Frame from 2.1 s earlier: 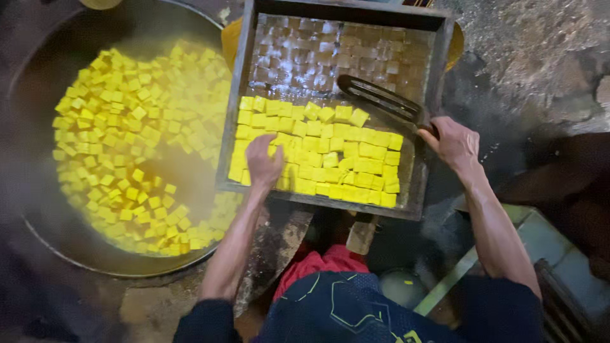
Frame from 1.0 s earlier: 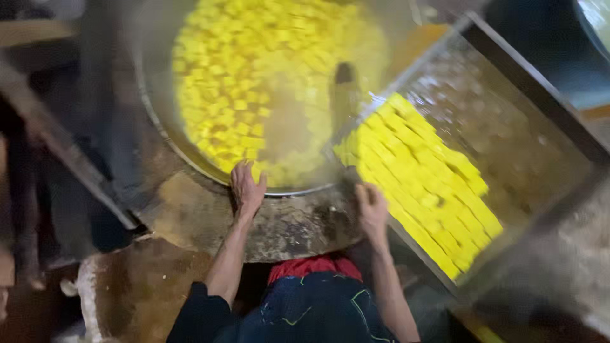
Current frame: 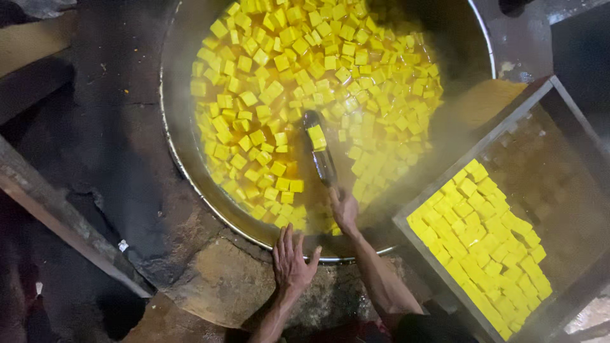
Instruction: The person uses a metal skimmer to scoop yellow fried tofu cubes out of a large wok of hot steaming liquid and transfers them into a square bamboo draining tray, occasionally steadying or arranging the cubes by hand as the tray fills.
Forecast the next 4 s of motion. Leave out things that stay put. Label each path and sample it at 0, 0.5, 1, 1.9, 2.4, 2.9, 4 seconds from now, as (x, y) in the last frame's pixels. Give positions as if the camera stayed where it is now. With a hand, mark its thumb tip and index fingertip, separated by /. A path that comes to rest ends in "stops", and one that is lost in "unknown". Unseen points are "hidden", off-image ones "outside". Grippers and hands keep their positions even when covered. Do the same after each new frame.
slotted metal skimmer: (321, 155) (312, 124) (406, 171) (578, 301) (542, 321) (502, 336) (440, 233)
square wood-framed bamboo tray: (524, 219) (524, 219) (524, 219) (524, 219) (502, 225) (479, 238) (493, 227)
scoopful of yellow tofu cubes: (317, 137) (306, 97) (402, 142) (530, 270) (530, 270) (530, 270) hidden
left hand: (319, 249)/(300, 231) (312, 249)/(294, 233) (286, 239)/(269, 225) (438, 255)/(441, 240) (407, 201)/(389, 194) (387, 188)/(368, 183) (377, 252)/(378, 240)
right hand: (329, 184)/(336, 181) (318, 152)/(322, 144) (420, 232)/(418, 224) (541, 325)/(555, 330) (507, 327)/(503, 313) outside/(457, 338) (440, 288)/(434, 285)

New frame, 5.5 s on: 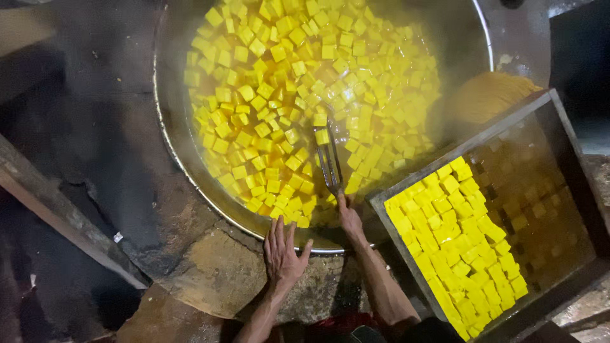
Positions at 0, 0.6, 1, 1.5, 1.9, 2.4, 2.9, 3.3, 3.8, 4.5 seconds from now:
slotted metal skimmer: (328, 155) (316, 120) (330, 150) (335, 107) (427, 125) (483, 198) (483, 201) (321, 158) (312, 158) (306, 121)
scoopful of yellow tofu cubes: (321, 129) (308, 91) (331, 145) (335, 91) (428, 107) (479, 177) (467, 177) stops
left hand: (310, 242)/(292, 221) (309, 242)/(291, 221) (309, 243)/(290, 223) (303, 244)/(286, 226) (293, 238)/(281, 225) (378, 214)/(378, 198) (332, 215)/(328, 200) (288, 220)/(274, 206) (298, 229)/(280, 211) (297, 230)/(281, 215)
right hand: (336, 190)/(330, 194) (323, 146)/(323, 152) (333, 180)/(330, 189) (329, 141)/(324, 146) (428, 197)/(417, 200) (494, 235)/(497, 237) (488, 245)/(496, 241) (346, 207)/(343, 208) (315, 178)/(318, 186) (315, 150)/(318, 158)

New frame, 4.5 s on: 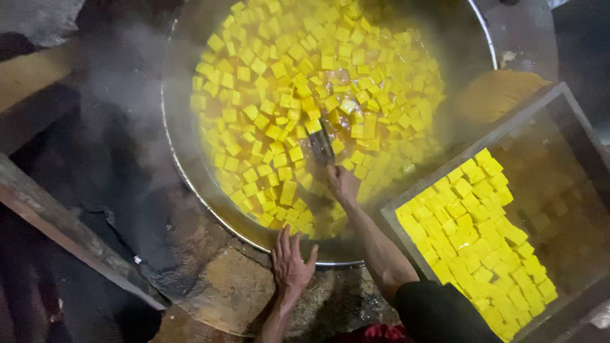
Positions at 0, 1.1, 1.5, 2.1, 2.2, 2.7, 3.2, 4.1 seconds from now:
slotted metal skimmer: (317, 135) (338, 95) (448, 140) (525, 243) (530, 239) (540, 257) (555, 266) (549, 213)
scoopful of yellow tofu cubes: (309, 108) (338, 72) (455, 122) (536, 235) (522, 235) (527, 241) stops
left hand: (315, 247)/(297, 232) (306, 248)/(291, 234) (304, 243)/(293, 228) (401, 256)/(402, 242) (400, 253)/(401, 239) (471, 221)/(475, 204) (509, 186)/(517, 163) (365, 235)/(362, 218)
right hand: (328, 164)/(332, 171) (337, 139)/(337, 142) (450, 212)/(444, 205) (548, 287)/(548, 287) (540, 285)/(541, 287) (547, 308)/(558, 302) (554, 325)/(567, 322) (526, 274)/(530, 267)

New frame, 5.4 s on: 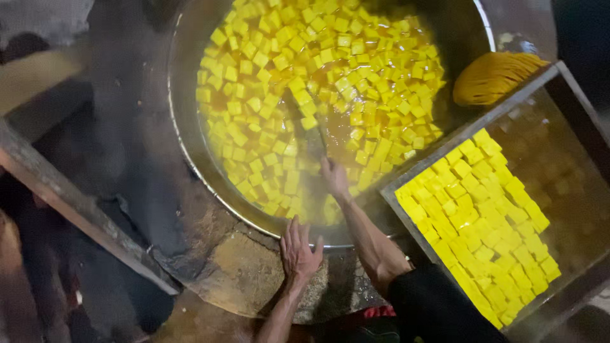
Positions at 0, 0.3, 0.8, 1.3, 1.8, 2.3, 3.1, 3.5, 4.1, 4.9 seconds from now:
slotted metal skimmer: (310, 124) (329, 126) (506, 218) (562, 274) outside (534, 335) (554, 316) (560, 327) (529, 327) (565, 342)
square wood-framed bamboo tray: (515, 195) (515, 195) (515, 195) (515, 195) (515, 195) (515, 195) (507, 211) (491, 206) (497, 220) (516, 204)
scoopful of yellow tofu cubes: (303, 103) (329, 93) (514, 196) (534, 253) (555, 271) (542, 260) (546, 257) stops
left hand: (320, 239)/(305, 223) (307, 238)/(293, 223) (295, 240)/(289, 229) (348, 237)/(344, 226) (546, 270)/(558, 254) (531, 268)/(555, 264) (515, 273)/(519, 255) (388, 193)/(357, 177) (423, 203)/(416, 196) (537, 295)/(539, 278)
right hand: (320, 153)/(321, 157) (347, 175)/(341, 175) (514, 278)/(509, 270) (573, 321)/(581, 326) (581, 342)/outside outside (502, 326)/(498, 328) (504, 328)/(505, 324) (485, 334)/(476, 329) outside

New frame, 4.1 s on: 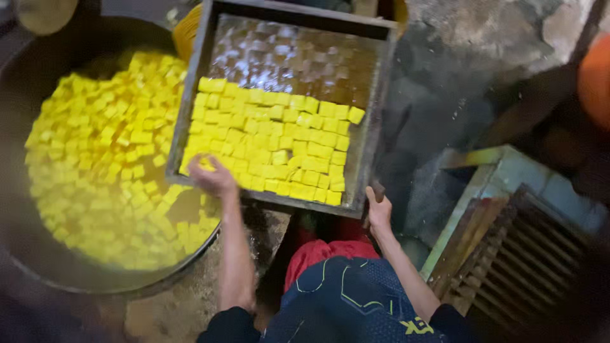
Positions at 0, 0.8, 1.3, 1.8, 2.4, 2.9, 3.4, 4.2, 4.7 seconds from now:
slotted metal skimmer: (391, 148) (435, 130) (166, 146) (187, 202) (168, 175) (120, 161) (227, 83) (237, 48) (183, 187)
square wood-framed bamboo tray: (284, 107) (273, 96) stops
scoopful of yellow tofu cubes: hidden hidden hidden hidden (152, 169) (109, 156) (211, 72) (216, 70) (216, 70)
left hand: (212, 151)/(200, 152) (355, 125)/(350, 113) (177, 243)/(168, 241) (195, 240)/(181, 243) (197, 244)/(184, 245) (201, 245)/(192, 246) (198, 254)/(186, 256) (188, 208)/(173, 208) (174, 241)/(159, 241)
right hand: (368, 184)/(367, 185) (421, 173)/(422, 184) (226, 174)/(230, 173) (188, 206)/(203, 206) (176, 188)/(190, 183) (153, 181)/(162, 183) (266, 103)/(278, 107) (273, 90)/(278, 81) (199, 190)/(217, 189)

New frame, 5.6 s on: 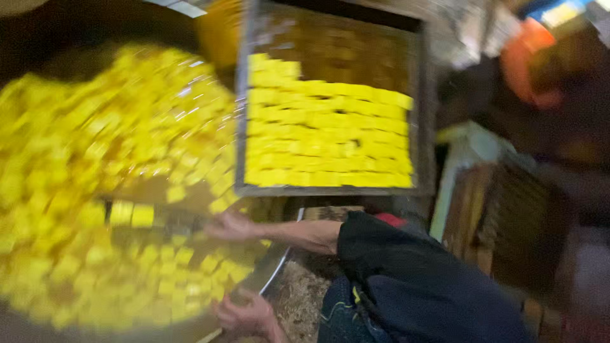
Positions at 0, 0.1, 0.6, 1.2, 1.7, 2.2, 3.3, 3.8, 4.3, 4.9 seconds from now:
slotted metal skimmer: (152, 217) (165, 224) (219, 201) (189, 180) (142, 169) (277, 87) (354, 56) (365, 90) (193, 204) (190, 211)
scoopful of yellow tofu cubes: (132, 214) (161, 224) (223, 201) (177, 173) (132, 158) (277, 77) (322, 81) (305, 65) stops
left hand: (239, 290)/(227, 295) (239, 291)/(228, 298) (249, 270)/(233, 272) (251, 269)/(235, 273) (236, 285)/(222, 289) (223, 290)/(211, 291) (319, 95)/(312, 81) (283, 181)/(274, 168) (238, 265)/(214, 276) (248, 261)/(222, 271)
right hand: (199, 235)/(199, 221) (215, 237)/(211, 222) (253, 209)/(264, 207) (201, 190)/(214, 187) (187, 198)/(194, 198) (324, 114)/(324, 114) (380, 107)/(384, 100) (378, 140)/(376, 141) (246, 201)/(254, 201) (206, 217)/(219, 218)

